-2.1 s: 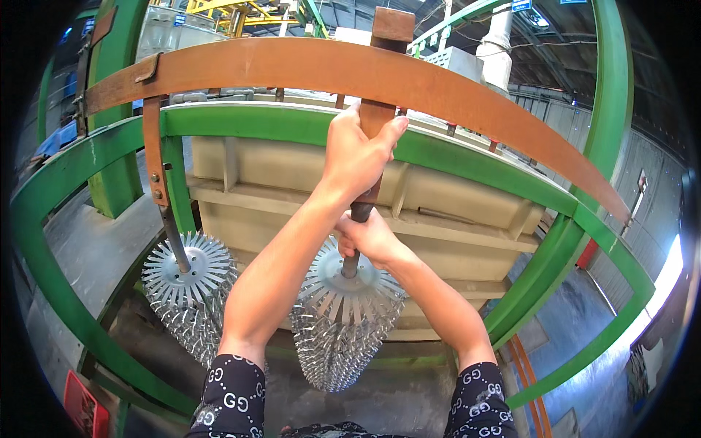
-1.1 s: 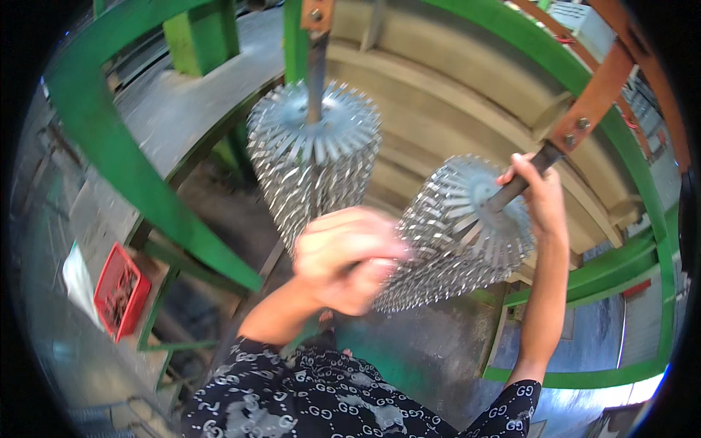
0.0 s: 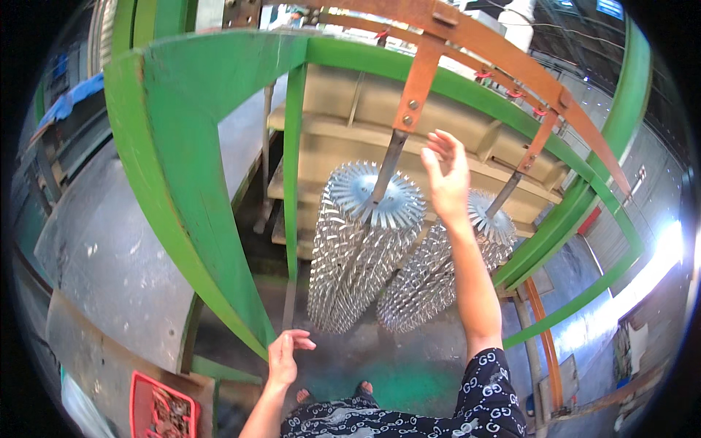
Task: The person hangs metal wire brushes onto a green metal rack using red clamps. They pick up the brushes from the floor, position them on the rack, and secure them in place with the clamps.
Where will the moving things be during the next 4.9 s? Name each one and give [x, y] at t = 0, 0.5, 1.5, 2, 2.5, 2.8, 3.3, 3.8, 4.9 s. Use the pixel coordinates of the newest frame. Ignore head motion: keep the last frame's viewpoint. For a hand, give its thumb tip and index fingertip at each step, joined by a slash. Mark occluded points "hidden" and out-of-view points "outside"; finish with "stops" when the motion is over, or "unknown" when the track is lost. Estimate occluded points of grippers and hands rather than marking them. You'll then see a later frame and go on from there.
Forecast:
cylindrical metal wire brush with copper hook: [359, 235] [357, 240] [356, 243] [306, 266] stops
cylindrical metal wire brush with copper hook: [438, 268] [438, 268] [438, 268] [438, 268] [417, 276] [412, 278] [403, 280] [400, 282] [396, 281]
left hand: [286, 334]/[306, 334] [290, 341]/[289, 328] [312, 290]/[313, 270] [397, 263]/[404, 245] [438, 215]/[435, 180] [436, 223]/[438, 178] [428, 217]/[426, 168] [426, 214]/[429, 167] [432, 208]/[430, 181]
right hand: [423, 151]/[437, 134] [395, 114]/[427, 93] [389, 125]/[408, 101] [483, 140]/[498, 126] [487, 151]/[497, 132] [477, 151]/[481, 127] [465, 140]/[471, 119] stops

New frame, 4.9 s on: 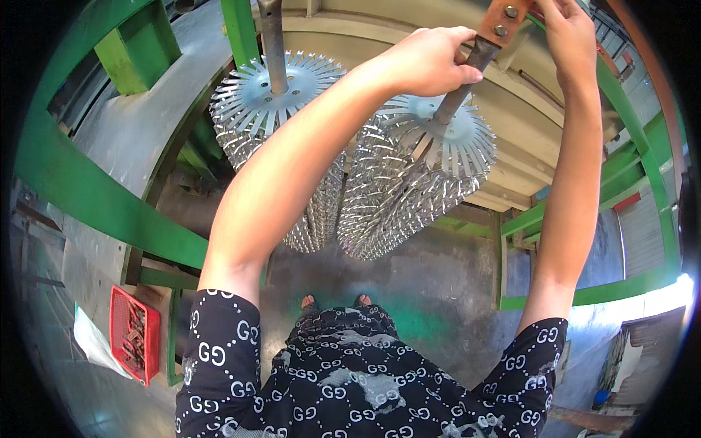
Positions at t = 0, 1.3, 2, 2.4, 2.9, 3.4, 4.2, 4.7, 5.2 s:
cylindrical metal wire brush with copper hook: [411, 170] [359, 286] stops
left hand: [476, 77]/[473, 44] [207, 228]/[213, 196] outside outside outside outside outside outside unknown
right hand: outside [549, 184]/[543, 180] [312, 311]/[314, 307] [352, 383]/[352, 371] outside/[263, 432] unknown

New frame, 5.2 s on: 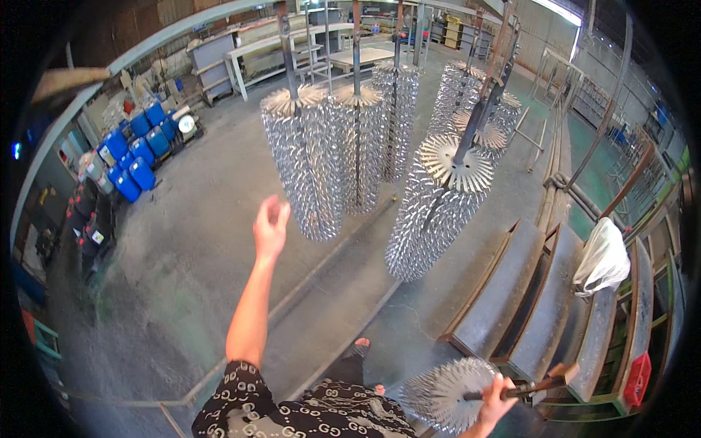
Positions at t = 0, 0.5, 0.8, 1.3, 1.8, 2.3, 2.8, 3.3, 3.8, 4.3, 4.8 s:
cylindrical metal wire brush with dark stem: [451, 396] [475, 400] [470, 387] [465, 396] [492, 432] outside hidden hidden hidden hidden hidden
cylindrical metal wire brush with dark stem: [303, 159] [300, 153] [298, 153] [285, 164] [287, 253] [326, 337] [453, 384] [517, 431] outside hidden hidden
left hand: [284, 206]/[276, 200] [294, 49]/[270, 49] [280, 40]/[277, 55] [254, 44]/[255, 59] [279, 164]/[271, 174] [354, 295]/[349, 302] [561, 389]/[549, 393] outside unknown
right hand: [499, 376]/[493, 394] [529, 431]/outside outside outside outside outside unknown

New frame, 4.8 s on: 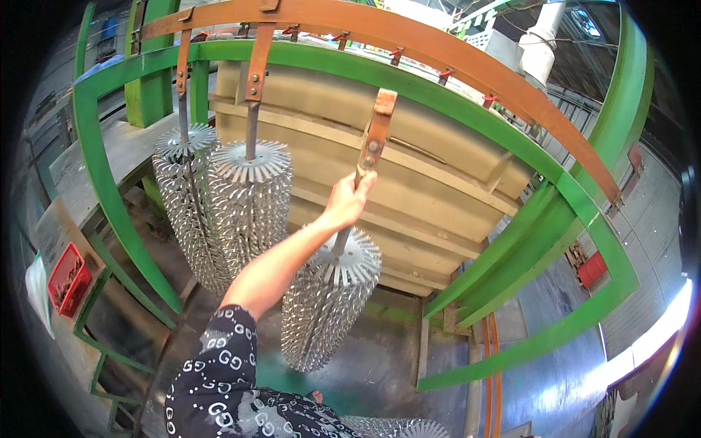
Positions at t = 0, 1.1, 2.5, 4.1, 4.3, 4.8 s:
cylindrical metal wire brush with dark stem: [400, 429] hidden [408, 419] [397, 398] [405, 370] [426, 320]
cylindrical metal wire brush with dark stem: [331, 290] [339, 219] [339, 224] [340, 208] stops
left hand: [371, 177]/[364, 190] [388, 71]/[380, 92] [397, 102]/[377, 96] [390, 287]/[394, 285] [464, 304]/[478, 304] [487, 309]/[493, 295]
right hand: [471, 435]/outside [478, 422]/[471, 429] [481, 407]/[478, 411] [481, 378]/[478, 396] [443, 359]/[450, 372] [426, 317]/[430, 302]

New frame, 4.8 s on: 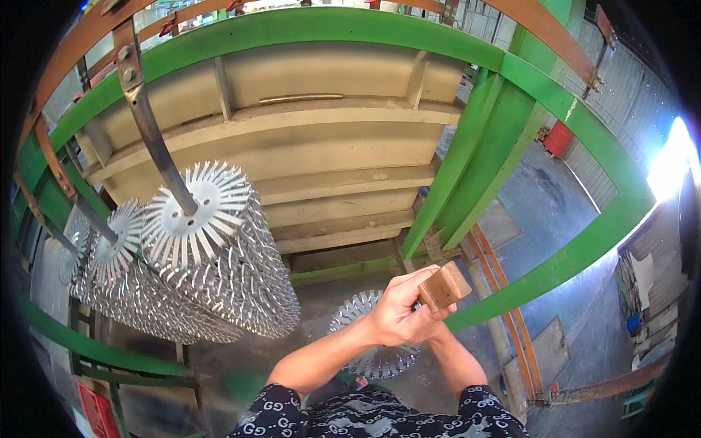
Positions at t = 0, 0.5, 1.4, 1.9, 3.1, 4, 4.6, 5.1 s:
cylindrical metal wire brush with dark stem: [370, 339] [373, 307] [351, 219] [348, 219] [349, 228] [343, 234] stops
left hand: [443, 321]/[450, 290] [410, 199]/[398, 176] [357, 39]/[355, 68] [358, 48]/[354, 75] [370, 77]/[345, 63] [358, 123]/[342, 86] [353, 116]/[325, 58] [353, 118]/[325, 53]
right hand: [378, 318]/[377, 295] [360, 257]/[360, 256] [316, 81]/[322, 99] [314, 93]/[326, 111] [329, 115]/[330, 128] outside outside outside/[338, 0]

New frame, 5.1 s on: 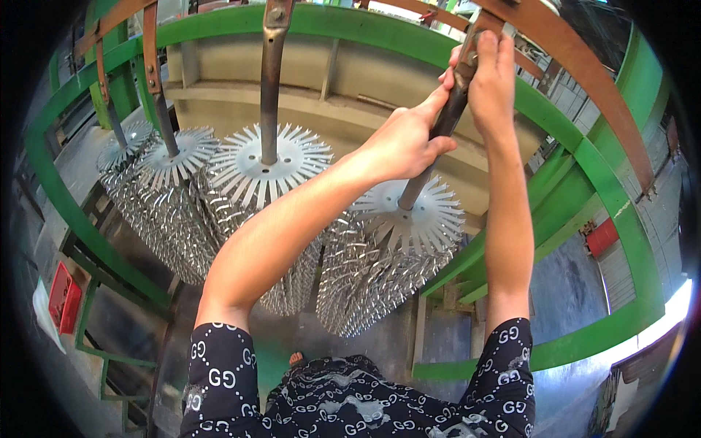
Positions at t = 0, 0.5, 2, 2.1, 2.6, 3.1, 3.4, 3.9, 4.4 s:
left hand: [451, 144]/[446, 79] [457, 146]/[448, 82] [514, 36]/[443, 7] [506, 28]/[432, 1] [347, 20]/outside [224, 379]/[220, 378] outside outside outside
right hand: [487, 33]/[474, 38] [493, 35]/[475, 37] [413, 122]/[419, 138] [409, 121]/[414, 135] [513, 152]/[498, 139] [400, 389]/[406, 389] [383, 368]/[392, 371] [334, 394]/[336, 390] outside

